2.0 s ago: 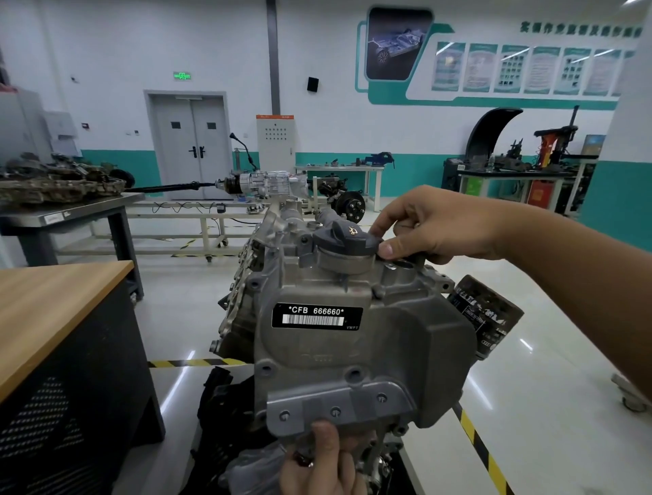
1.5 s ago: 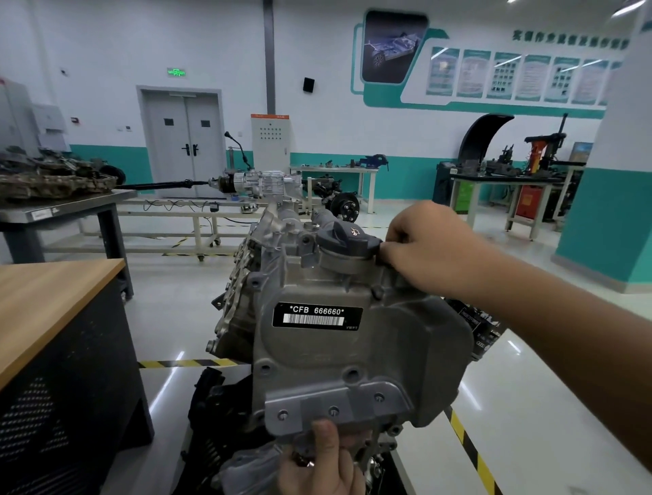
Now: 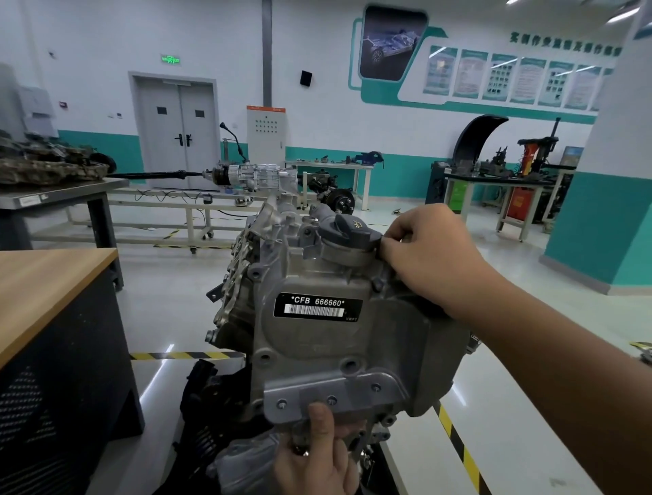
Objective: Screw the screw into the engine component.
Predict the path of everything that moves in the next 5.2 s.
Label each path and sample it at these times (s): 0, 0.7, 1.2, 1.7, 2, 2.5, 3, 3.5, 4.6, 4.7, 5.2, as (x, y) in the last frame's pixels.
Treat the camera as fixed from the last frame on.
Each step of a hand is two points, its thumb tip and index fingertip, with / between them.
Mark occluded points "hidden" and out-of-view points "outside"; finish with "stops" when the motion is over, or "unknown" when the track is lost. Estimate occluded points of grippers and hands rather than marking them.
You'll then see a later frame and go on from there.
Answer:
black-handled screwdriver: (301, 448) (300, 448) (299, 444) (293, 444) (294, 443) (302, 451) (310, 460) (324, 432) (325, 429) (323, 426) (314, 436)
left hand: (315, 404)/(333, 415) (315, 404)/(334, 415) (318, 393)/(326, 416) (312, 399)/(330, 412) (314, 399)/(329, 410) (325, 410)/(332, 421) (317, 401)/(327, 414) (321, 386)/(324, 416) (322, 391)/(326, 410) (319, 389)/(325, 411) (316, 383)/(345, 416)
right hand: (384, 238)/(386, 258) (386, 240)/(385, 255) (384, 225)/(391, 247) (384, 239)/(382, 255) (377, 225)/(385, 254) (387, 239)/(386, 258) (385, 236)/(380, 254) (395, 240)/(387, 254) (387, 225)/(391, 252) (386, 234)/(390, 251) (408, 218)/(407, 224)

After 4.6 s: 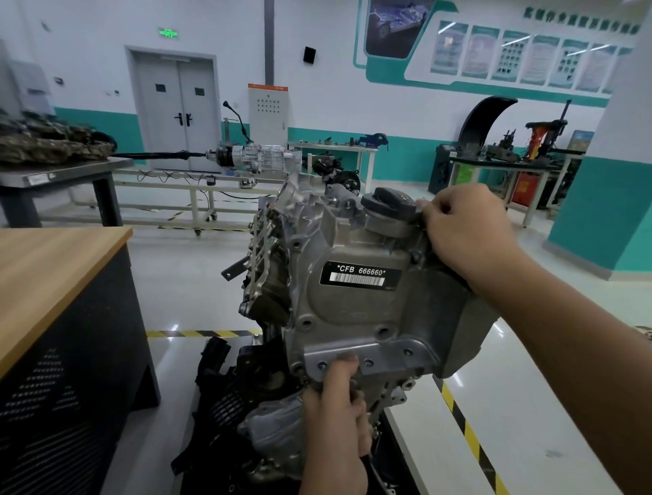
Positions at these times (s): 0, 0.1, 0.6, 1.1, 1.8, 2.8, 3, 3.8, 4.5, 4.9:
black-handled screwdriver: (356, 394) (353, 391) (345, 400) (333, 403) (348, 400) (342, 402) (337, 404) (348, 397) stops
left hand: (353, 359)/(354, 378) (350, 357)/(354, 379) (347, 352)/(372, 384) (319, 370)/(310, 392) (350, 354)/(353, 403) (335, 387)/(357, 408) (325, 373)/(346, 377) (352, 367)/(337, 382) (320, 348)/(314, 342) (339, 371)/(346, 397)
right hand: (418, 202)/(421, 229) (417, 211)/(421, 227) (439, 196)/(438, 201) (414, 219)/(400, 214) (410, 223)/(403, 212) (415, 212)/(415, 227) (407, 209)/(417, 228) (416, 206)/(427, 230) (415, 211)/(414, 221) (411, 201)/(421, 227)

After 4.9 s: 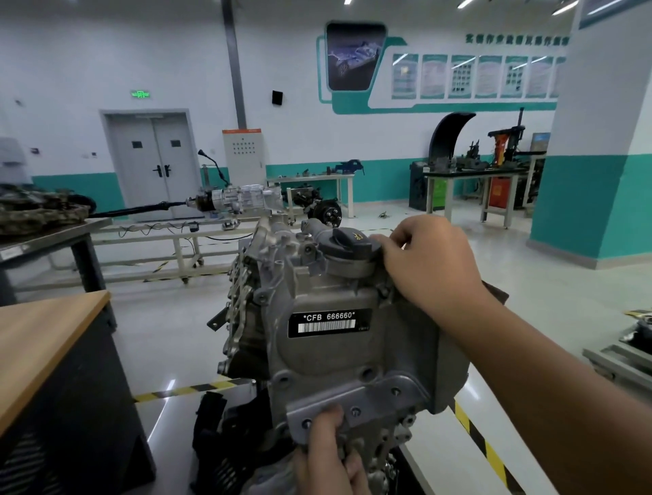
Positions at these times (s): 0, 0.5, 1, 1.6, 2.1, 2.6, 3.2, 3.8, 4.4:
black-handled screwdriver: (343, 450) (343, 447) (343, 449) (342, 459) (345, 467) (342, 457) (341, 455) (348, 472) (391, 487)
left hand: (332, 419)/(343, 449) (330, 409)/(321, 426) (335, 406)/(343, 451) (341, 412)/(345, 419) (346, 409)/(346, 414) (343, 405)/(345, 419) (338, 405)/(344, 420) (351, 411)/(349, 422) (328, 461)/outside
right hand: (376, 233)/(389, 257) (382, 243)/(384, 259) (374, 229)/(387, 258) (378, 236)/(388, 262) (388, 246)/(388, 260) (377, 232)/(386, 255) (379, 239)/(387, 259) (400, 213)/(403, 242) (369, 465)/(353, 440)

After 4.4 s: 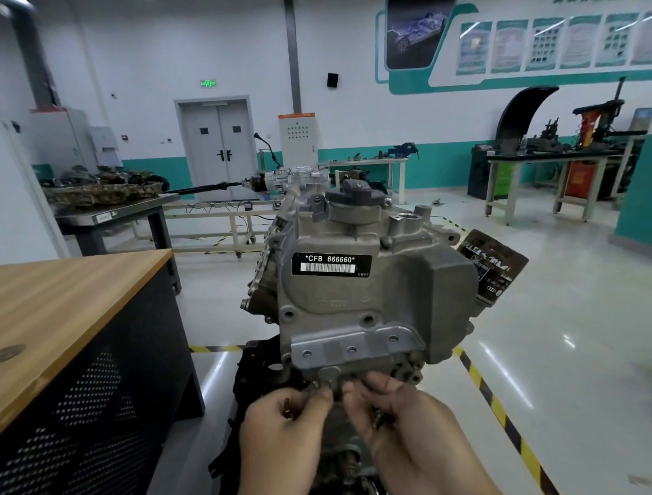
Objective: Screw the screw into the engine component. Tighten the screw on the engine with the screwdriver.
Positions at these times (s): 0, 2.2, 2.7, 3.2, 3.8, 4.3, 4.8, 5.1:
black-handled screwdriver: (378, 417) hidden (354, 391) (356, 297) (353, 308) (360, 315) (358, 310) (364, 287)

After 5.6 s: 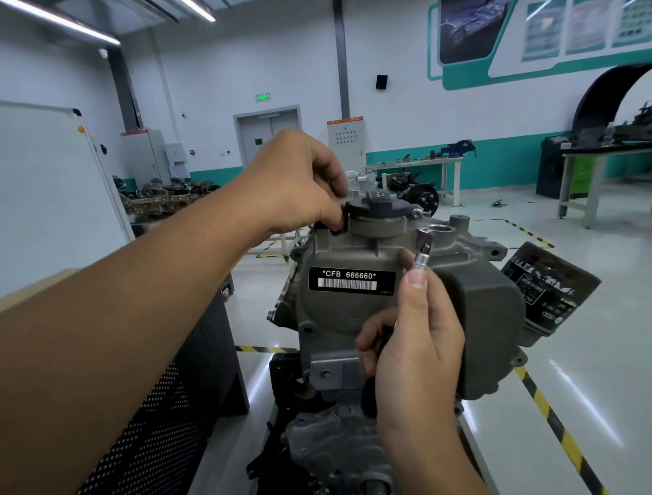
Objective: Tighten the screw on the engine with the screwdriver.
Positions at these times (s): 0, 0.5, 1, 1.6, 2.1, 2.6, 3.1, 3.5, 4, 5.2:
black-handled screwdriver: (391, 327) (391, 316) stops
left hand: (338, 232)/(345, 201) (332, 222)/(333, 190) (321, 220)/(322, 192) (330, 211)/(345, 197) (339, 229)/(347, 224) (339, 220)/(346, 206) (343, 212)/(351, 197) (345, 224)/(339, 216) (345, 222)/(339, 209) (339, 210)/(348, 203)
right hand: (418, 269)/(385, 257) (420, 245)/(352, 305) (428, 247)/(353, 301) (429, 250)/(354, 301) (428, 252)/(353, 301) (428, 251)/(352, 301) (428, 254)/(351, 302) (430, 254)/(351, 302) (432, 248)/(353, 303) (423, 244)/(347, 301)

